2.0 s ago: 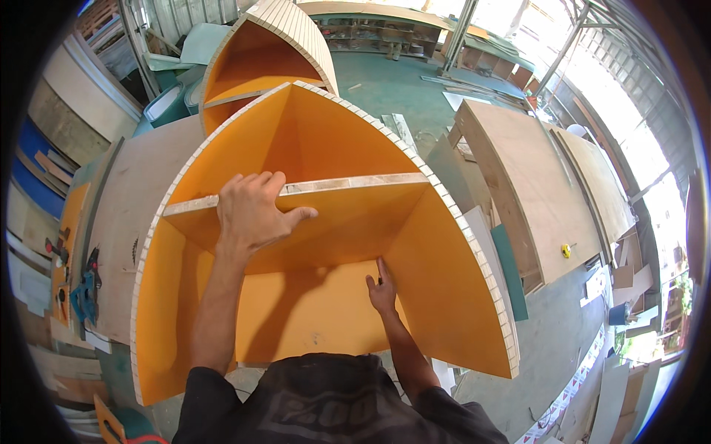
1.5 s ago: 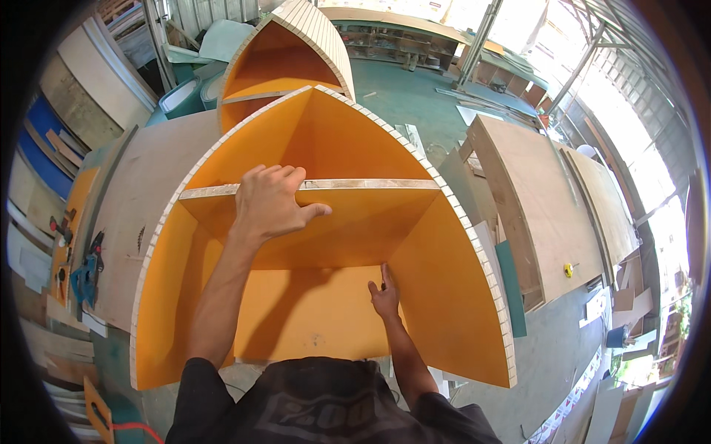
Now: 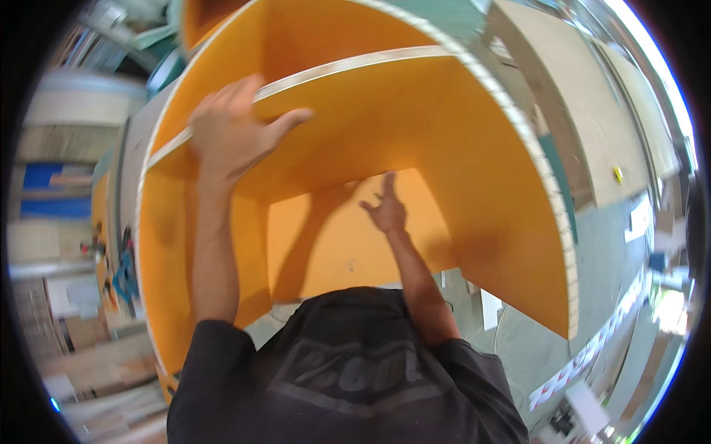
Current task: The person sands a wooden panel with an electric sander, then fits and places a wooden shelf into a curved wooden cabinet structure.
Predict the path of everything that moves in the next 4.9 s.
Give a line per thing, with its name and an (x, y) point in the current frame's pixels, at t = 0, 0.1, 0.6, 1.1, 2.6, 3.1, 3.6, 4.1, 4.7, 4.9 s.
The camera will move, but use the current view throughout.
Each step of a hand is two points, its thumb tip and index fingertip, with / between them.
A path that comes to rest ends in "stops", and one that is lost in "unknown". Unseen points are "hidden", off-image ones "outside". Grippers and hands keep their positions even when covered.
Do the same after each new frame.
orange wooden shelf panel: (328, 128) (314, 136) (312, 141) (325, 134) (354, 193) (337, 148) (328, 141) (296, 157) (301, 147) (298, 150)
black pencil: (378, 196) (382, 195) (386, 195) (393, 197) hidden (409, 202) (414, 200) (408, 209) (410, 196) (407, 196)
left hand: (309, 113)/(257, 93) (317, 110)/(268, 88) (267, 116)/(226, 114) (297, 203)/(279, 202) (320, 210)/(289, 205) (290, 173)/(287, 175) (308, 124)/(257, 68) (294, 128)/(278, 101) (293, 124)/(271, 99) (292, 122)/(269, 102)
right hand: (360, 203)/(393, 170) (366, 202)/(398, 170) (368, 201)/(400, 169) (378, 195)/(408, 171) (414, 178)/(420, 174) (413, 170)/(417, 166) (411, 174)/(422, 163) (403, 206)/(403, 198) (406, 199)/(407, 186) (403, 201)/(409, 193)

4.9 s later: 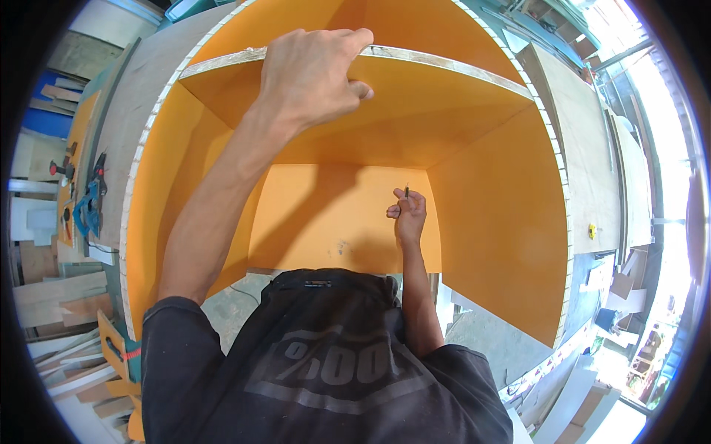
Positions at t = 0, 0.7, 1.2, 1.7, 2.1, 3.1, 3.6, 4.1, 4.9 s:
orange wooden shelf panel: (358, 117) (356, 116) (360, 116) (348, 118) (324, 126) (336, 223) (353, 262) (360, 259) (344, 258)
black pencil: (407, 193) (410, 188) (413, 176) (375, 177) (389, 201) (421, 258) hidden hidden hidden
left hand: (361, 87)/(349, 58) (358, 89)/(343, 61) (357, 88)/(343, 62) (358, 89)/(344, 61) (350, 90)/(337, 66) (344, 239)/(355, 231) (342, 306)/(353, 296) (338, 305)/(351, 288) (342, 290)/(350, 290)
right hand: (402, 197)/(409, 191) (409, 190)/(408, 183) (410, 180)/(413, 178) (374, 182)/(376, 180) (283, 176)/(286, 176) (426, 263)/(424, 261) (422, 287)/(428, 277) (411, 290)/(417, 278) (408, 287)/(412, 277)

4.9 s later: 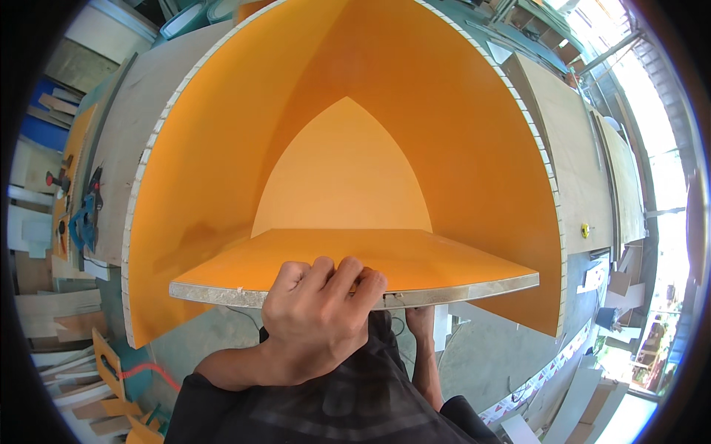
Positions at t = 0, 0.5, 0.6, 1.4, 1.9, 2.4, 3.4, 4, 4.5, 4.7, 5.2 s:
orange wooden shelf panel: (350, 258) (401, 267) (403, 268) (411, 234) (429, 230) (425, 230) (362, 215) (346, 209) (370, 208) (360, 215) (368, 208)
left hand: (349, 290)/(357, 289) (342, 289)/(352, 281) (342, 285)/(352, 277) (376, 233)/(340, 207) (389, 237)/(337, 203) (392, 242)/(337, 207) (375, 232)/(351, 201) (380, 226)/(377, 202) (388, 224)/(389, 201) (375, 227)/(368, 200) (361, 217)/(343, 193)
right hand: (407, 298)/(410, 287) (398, 287)/(399, 278) (395, 279)/(396, 269) (414, 250)/(420, 243) (526, 222)/(513, 191) (521, 223)/(504, 196) (451, 233)/(451, 225) (447, 233)/(449, 224) (444, 236)/(445, 228) (437, 236)/(437, 227) (417, 248)/(428, 235)

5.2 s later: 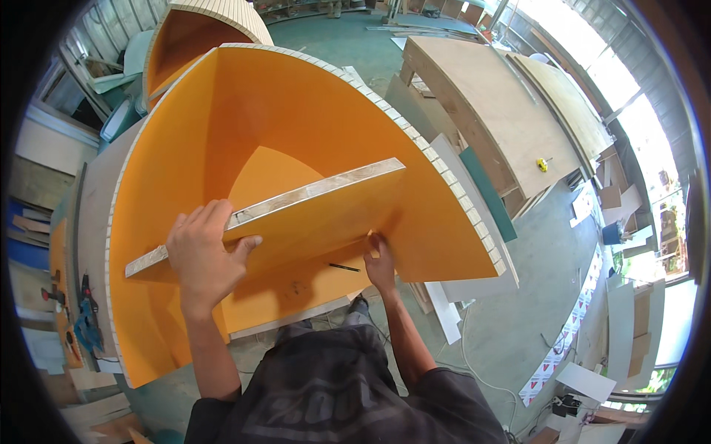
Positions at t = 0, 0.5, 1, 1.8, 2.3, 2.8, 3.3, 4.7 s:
orange wooden shelf panel: (289, 233) (305, 220) (306, 226) (305, 228) (305, 227) (305, 225) (303, 229) (327, 288)
left hand: (252, 238)/(226, 225) (261, 228)/(220, 218) (252, 232)/(221, 219) (254, 234)/(222, 221) (261, 235)/(223, 221) (266, 235)/(220, 225) (261, 239)/(224, 226) (270, 331)/(248, 327)
right hand: (367, 252)/(372, 237) (366, 263)/(368, 253) outside (251, 399)/(212, 364) (335, 317)/(332, 299) (343, 320)/(344, 304) (342, 322)/(344, 307) (374, 327)/(373, 317)

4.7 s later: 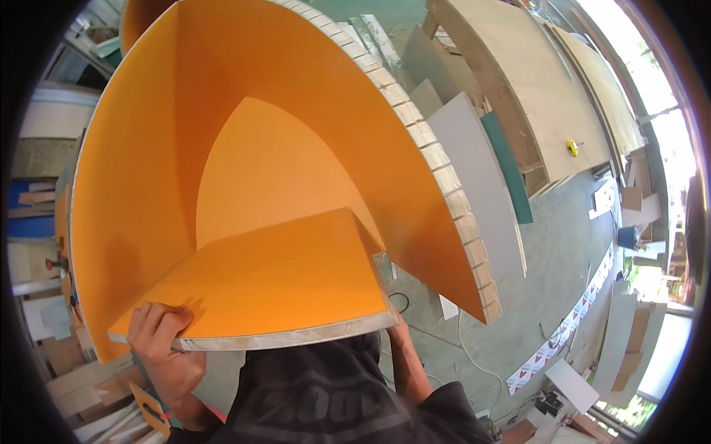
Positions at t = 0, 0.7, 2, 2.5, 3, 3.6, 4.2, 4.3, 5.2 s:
orange wooden shelf panel: (278, 277) (273, 276) (246, 215) (210, 194) (196, 131) (204, 135) (192, 150) (192, 149) (183, 141)
left hand: (207, 325)/(184, 319) (205, 321)/(185, 313) (207, 214)/(161, 197) (187, 185)/(145, 165) (180, 84)/(158, 64) (202, 99)/(176, 78) (214, 93)/(185, 85) (213, 94)/(185, 86) (208, 97)/(183, 87)
right hand: (356, 305)/(359, 292) (377, 296)/(380, 283) (388, 301)/(393, 294) (385, 290)/(389, 285) (365, 300)/(368, 296) (357, 294)/(360, 294) (327, 245)/(335, 236) (326, 247)/(334, 237) (325, 234)/(331, 238)

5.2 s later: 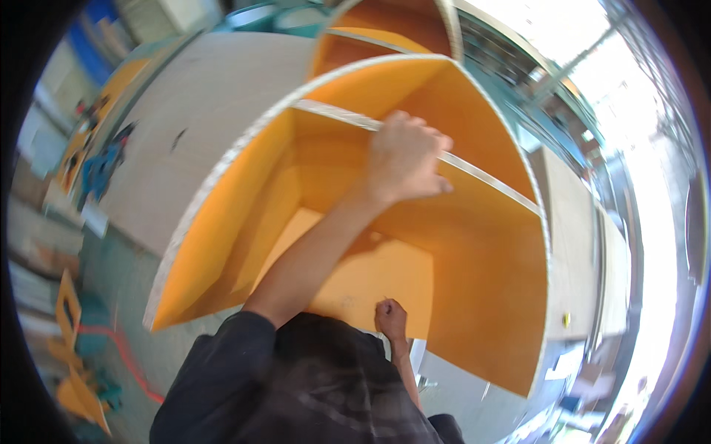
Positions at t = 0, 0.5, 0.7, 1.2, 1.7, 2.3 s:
orange wooden shelf panel: (394, 194) (427, 203) (427, 201) (420, 201) (414, 196) (387, 190)
black pencil: (397, 313) (400, 317) (399, 317) (400, 316) (393, 308) (385, 298)
left hand: (445, 188)/(430, 158) (429, 181)/(412, 156) (427, 180)/(411, 154) (430, 182)/(414, 157) (436, 188)/(413, 154) (438, 186)/(424, 158)

